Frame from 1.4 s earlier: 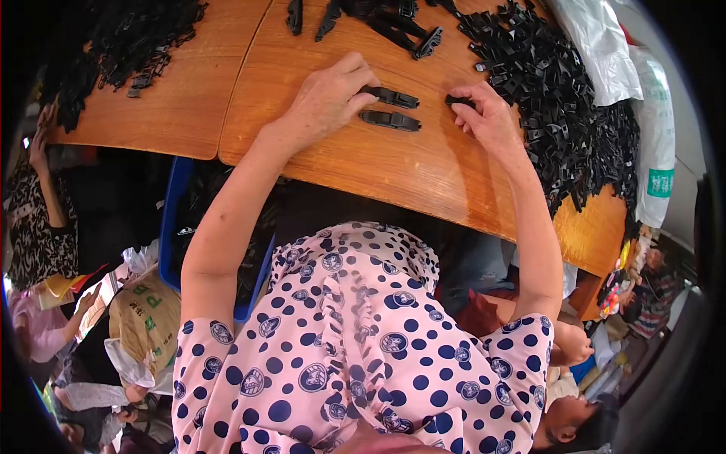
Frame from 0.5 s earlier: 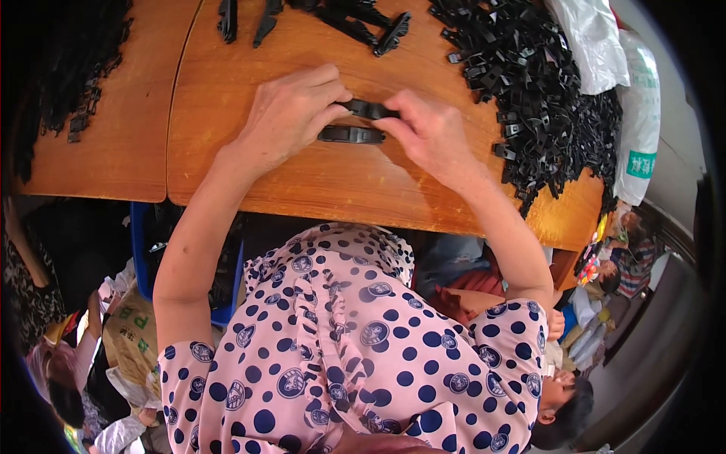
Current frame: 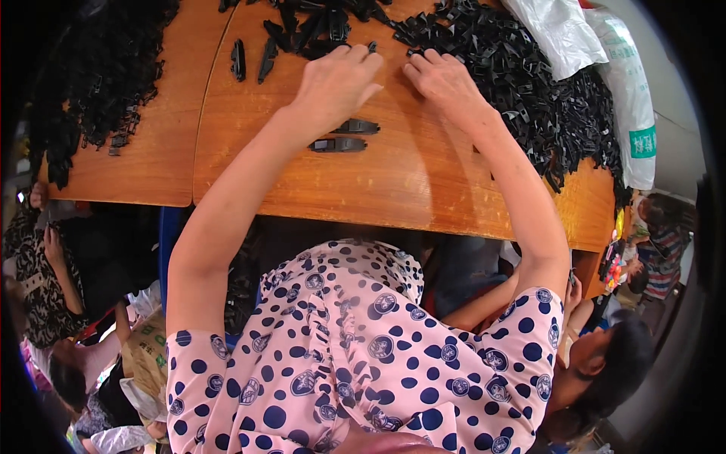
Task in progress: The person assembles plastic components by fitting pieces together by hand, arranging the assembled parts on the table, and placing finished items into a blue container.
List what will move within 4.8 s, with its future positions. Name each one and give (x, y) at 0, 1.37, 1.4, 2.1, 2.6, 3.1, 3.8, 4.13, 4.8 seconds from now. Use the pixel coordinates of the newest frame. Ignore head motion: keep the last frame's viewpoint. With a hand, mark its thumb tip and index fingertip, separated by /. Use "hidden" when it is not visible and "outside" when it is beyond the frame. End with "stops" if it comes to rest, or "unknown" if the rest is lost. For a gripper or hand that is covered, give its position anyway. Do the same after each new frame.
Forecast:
long black plastic clip: hidden hidden hidden (293, 97) (292, 107) (298, 112) (294, 130) stops
long black plastic clip: hidden hidden hidden hidden hidden hidden (276, 81) (304, 94) (301, 97)
small black plastic insert: (413, 53) (414, 100) (411, 95) (377, 94) (362, 99) (340, 116) hidden hidden hidden
small black plastic insert: hidden hidden hidden hidden hidden hidden (377, 59) (359, 90) (339, 105)
left hand: (377, 81)/(376, 61) (364, 92)/(352, 80) (354, 96)/(340, 84) (315, 97)/(309, 86) (305, 108)/(297, 98) (303, 121)/(300, 111) (293, 98)/(280, 83) (311, 101)/(308, 85) (305, 116)/(299, 103)
right hand: (425, 78)/(411, 63) (407, 105)/(404, 91) (405, 102)/(403, 89) (373, 105)/(379, 91) (359, 109)/(365, 95) (340, 126)/(348, 113) (391, 66)/(382, 55) (361, 91)/(360, 80) (340, 111)/(344, 99)

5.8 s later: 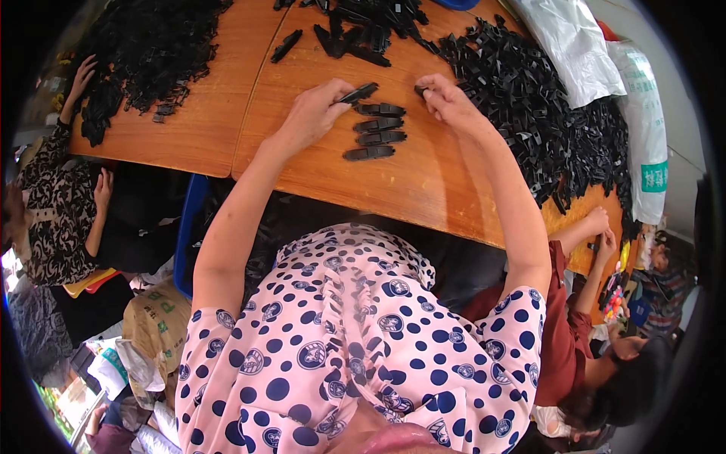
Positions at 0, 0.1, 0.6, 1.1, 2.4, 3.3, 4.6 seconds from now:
long black plastic clip: (357, 94) (375, 92) (399, 100) (392, 96) (393, 112) (393, 112) hidden
long black plastic clip: hidden hidden hidden hidden (386, 90) (399, 93) (356, 108)
small black plastic insert: (421, 91) (423, 98) (422, 100) (405, 100) hidden hidden hidden
small black plastic insert: hidden hidden hidden hidden (422, 86) (409, 95) hidden
left hand: (346, 102)/(348, 89) (362, 97)/(366, 89) (384, 104)/(384, 94) (380, 104)/(379, 93) (373, 94)/(379, 77) (383, 102)/(373, 93) (380, 176)/(370, 144)
right hand: (423, 94)/(416, 87) (424, 97)/(417, 91) (424, 105)/(425, 92) (406, 101)/(409, 90) (427, 97)/(434, 90) (410, 98)/(414, 92) (374, 104)/(381, 108)

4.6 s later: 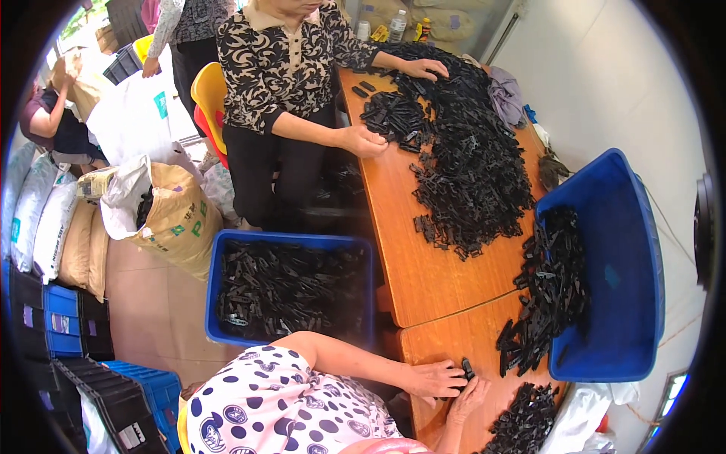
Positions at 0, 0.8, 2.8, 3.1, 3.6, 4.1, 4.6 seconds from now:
left hand: (431, 406)/(453, 393) (421, 402)/(443, 385) (546, 243)/(551, 227) (562, 193)/(554, 181) (545, 224)/(544, 208) (532, 263)/(536, 251) (522, 276)/(527, 260)
right hand: (475, 378)/(472, 380) (461, 376)/(462, 374) (481, 331)/(480, 331) (481, 333)/(480, 332) (481, 330)/(482, 330) (481, 326)/(479, 325) (492, 324)/(491, 324)

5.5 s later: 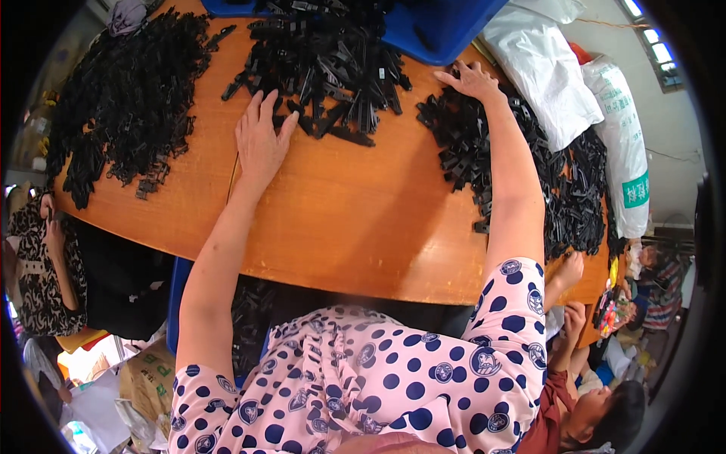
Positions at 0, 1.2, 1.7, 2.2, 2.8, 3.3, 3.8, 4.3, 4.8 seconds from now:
long black plastic clip: hidden hidden hidden (305, 173) (321, 204) (328, 232) (331, 239) (311, 235) (311, 235)
long black plastic clip: hidden hidden hidden (296, 169) (296, 169) (296, 169) (296, 169) (296, 169) (316, 184)
small black plastic insert: hidden hidden (385, 174) (385, 174) (385, 174) (385, 174) (385, 174) (374, 185) (364, 196)
left hand: (292, 117)/(272, 93) (324, 156)/(312, 124) (327, 145)/(329, 120) (279, 179)/(271, 160) (332, 223)/(333, 204) (316, 232)/(320, 213) (319, 234)/(318, 224) (309, 213)/(307, 197) (321, 194)/(321, 187)
right hand: (434, 76)/(451, 63) (421, 68)/(435, 63) (420, 137)/(421, 122) (381, 237)/(373, 225) (380, 242)/(376, 233) (365, 241)/(366, 229) (358, 243)/(361, 232) (372, 199)/(364, 183) (370, 192)/(359, 185)

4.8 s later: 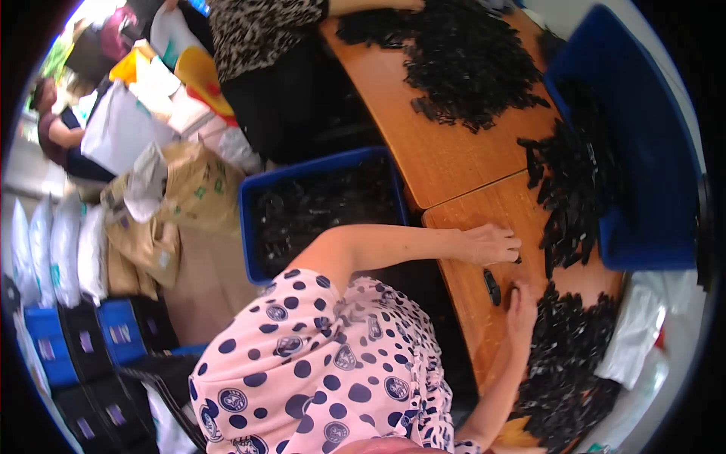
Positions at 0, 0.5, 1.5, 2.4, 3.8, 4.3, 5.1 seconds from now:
long black plastic clip: (515, 257) (501, 253) (514, 267) (492, 255) stops
long black plastic clip: hidden hidden hidden (551, 223) (511, 248) (506, 254) (502, 248)
long black plastic clip: hidden hidden hidden hidden (533, 213) (533, 213) (511, 210)
left hand: (501, 262)/(506, 259) (494, 261)/(494, 248) (497, 263)/(501, 255) (537, 230)/(539, 213) (489, 243)/(494, 236) (487, 239)/(494, 230) (504, 199)/(516, 202)
right hand: (517, 292)/(517, 282) (517, 282)/(519, 280) (511, 283)/(519, 279) (543, 268)/(550, 258) (499, 267)/(512, 265) (532, 256)/(539, 248) (541, 253)/(544, 244)

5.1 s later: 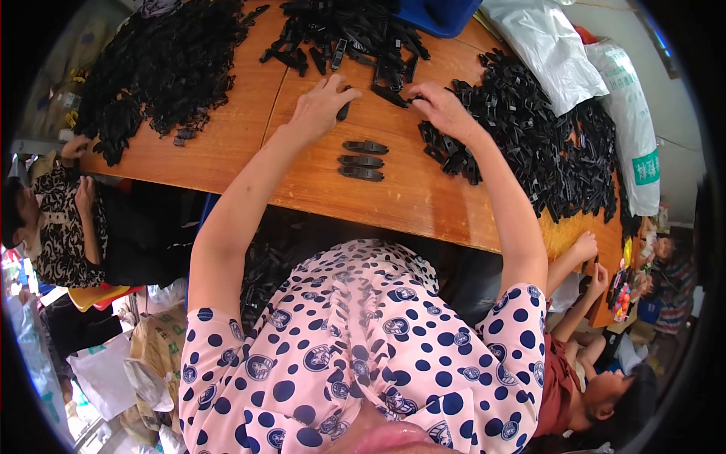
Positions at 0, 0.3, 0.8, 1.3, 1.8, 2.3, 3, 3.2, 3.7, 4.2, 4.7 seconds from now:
long black plastic clip: (344, 107) (352, 114) (353, 118) (353, 114) (357, 126) (348, 129) (334, 132) stops
long black plastic clip: hidden hidden hidden hidden (390, 97) (381, 99) (368, 114) (363, 114) (368, 117) (365, 126) (362, 128)
small black plastic insert: (413, 99) (383, 131) (383, 119) (371, 118) hidden hidden hidden hidden hidden hidden hidden
small black plastic insert: hidden hidden hidden hidden hidden (424, 128) (402, 119) (393, 123) (388, 121) hidden hidden
left hand: (337, 102)/(349, 92) (344, 120)/(351, 108) (350, 125)/(347, 117) (352, 125)/(349, 118) (344, 127)/(339, 118) (370, 105)/(372, 97) (350, 110)/(362, 101) (350, 114)/(353, 103) (356, 120)/(353, 111) (352, 128)/(346, 119) (353, 87)/(351, 75)
right hand: (415, 103)/(410, 93) (387, 126)/(386, 122) (383, 126)/(390, 116) (367, 121)/(377, 110) (378, 57)/(369, 46) (427, 136)/(428, 121) (404, 124)/(403, 112) (394, 129)/(396, 121) (388, 126)/(393, 118) (391, 137)/(394, 122) (394, 156)/(397, 144)

